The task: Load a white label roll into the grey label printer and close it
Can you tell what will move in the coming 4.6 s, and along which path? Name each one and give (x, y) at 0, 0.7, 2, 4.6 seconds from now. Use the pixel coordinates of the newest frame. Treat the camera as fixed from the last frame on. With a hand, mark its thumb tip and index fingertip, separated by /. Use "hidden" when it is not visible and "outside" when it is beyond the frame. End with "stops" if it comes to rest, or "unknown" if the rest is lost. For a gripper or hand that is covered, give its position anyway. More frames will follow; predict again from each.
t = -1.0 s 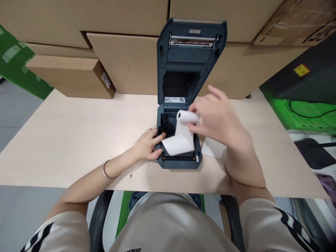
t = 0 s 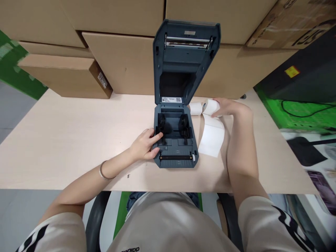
grey label printer: (175, 119) (174, 119) (174, 119) (179, 130)
large white label roll: (211, 107) (215, 119) (171, 124) hidden
left hand: (158, 149)/(163, 135) (160, 149)/(160, 141) (160, 149)/(160, 142) unknown
right hand: (212, 114)/(208, 103) (217, 137)/(214, 114) (167, 164)/(174, 144) (196, 145)/(185, 122)

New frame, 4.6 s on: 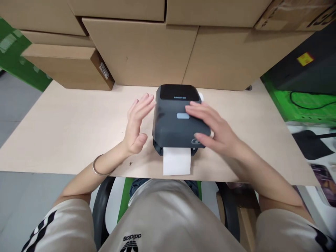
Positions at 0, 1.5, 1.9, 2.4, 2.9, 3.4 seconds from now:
right hand: (195, 132)/(185, 109) (197, 147)/(184, 133) (197, 147)/(184, 132) (189, 150)/(179, 132) (186, 154)/(184, 133) (183, 155)/(178, 131)

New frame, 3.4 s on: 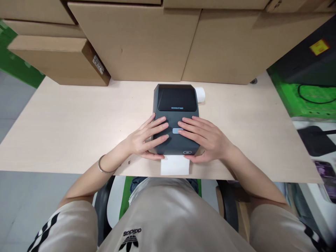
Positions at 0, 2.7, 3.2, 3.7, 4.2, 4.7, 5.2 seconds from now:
grey label printer: (176, 120) (175, 104) stops
large white label roll: hidden (173, 111) (171, 111) (173, 111) (173, 111) (173, 102) (214, 109)
left hand: (164, 159)/(170, 141) (163, 116)/(158, 103) (158, 118)/(159, 105) (159, 119)/(160, 105) stops

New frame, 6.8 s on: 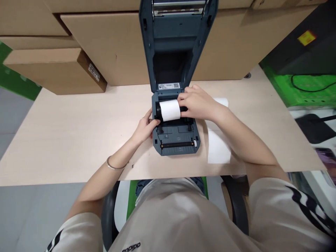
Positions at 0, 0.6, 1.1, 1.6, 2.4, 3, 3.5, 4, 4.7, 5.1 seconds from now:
grey label printer: (174, 107) (174, 107) (173, 107) (173, 107) (172, 107) (173, 107) (172, 105) (175, 120) stops
left hand: (159, 121)/(159, 109) (159, 121)/(160, 109) (160, 121)/(160, 109) (160, 121)/(161, 110) (162, 120)/(161, 110) (168, 125)/(156, 104) (180, 169)/(185, 172) (180, 176)/(191, 184) (166, 162)/(178, 147) (170, 160)/(182, 140)
right hand: (177, 112)/(178, 112) (169, 113)/(169, 107) (178, 146)/(177, 147) (186, 153)/(184, 155) (185, 161)/(183, 156) unknown

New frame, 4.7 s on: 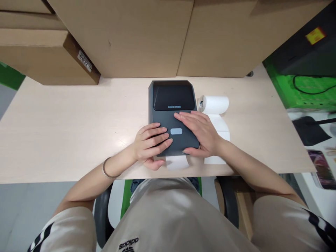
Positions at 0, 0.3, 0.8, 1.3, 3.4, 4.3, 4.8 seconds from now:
grey label printer: (174, 119) (174, 119) (174, 118) (178, 112) (171, 104) stops
small white paper roll: hidden hidden hidden (170, 116) (192, 98) (195, 92) (195, 92)
left hand: (161, 164)/(174, 148) (165, 162)/(179, 141) (162, 160)/(173, 144) (153, 129)/(138, 106) (154, 118)/(153, 98) stops
right hand: (182, 152)/(177, 116) (183, 154)/(175, 130) (184, 159)/(183, 129) (205, 133)/(213, 120) (187, 93)/(185, 90) (210, 99)/(205, 91) (219, 114)/(213, 95)

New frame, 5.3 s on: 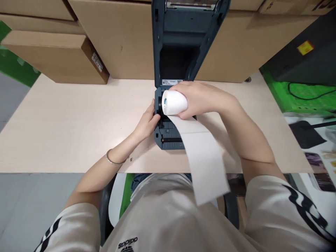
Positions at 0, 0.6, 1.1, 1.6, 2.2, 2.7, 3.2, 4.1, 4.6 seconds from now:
grey label printer: (175, 104) (175, 103) (175, 104) (175, 103) (175, 103) (176, 102) (178, 100) (178, 115) (178, 114)
left hand: (159, 115)/(159, 96) (160, 114)/(160, 96) (159, 115)/(159, 96) (159, 115)/(160, 96) (156, 117)/(158, 97) (169, 166)/(181, 153) (146, 159)/(151, 123) (165, 122)/(149, 91) (167, 123)/(157, 91)
right hand: (182, 114)/(171, 98) (172, 120)/(169, 104) (162, 152)/(166, 129) (161, 154)/(166, 129) (181, 140)/(178, 124) unknown

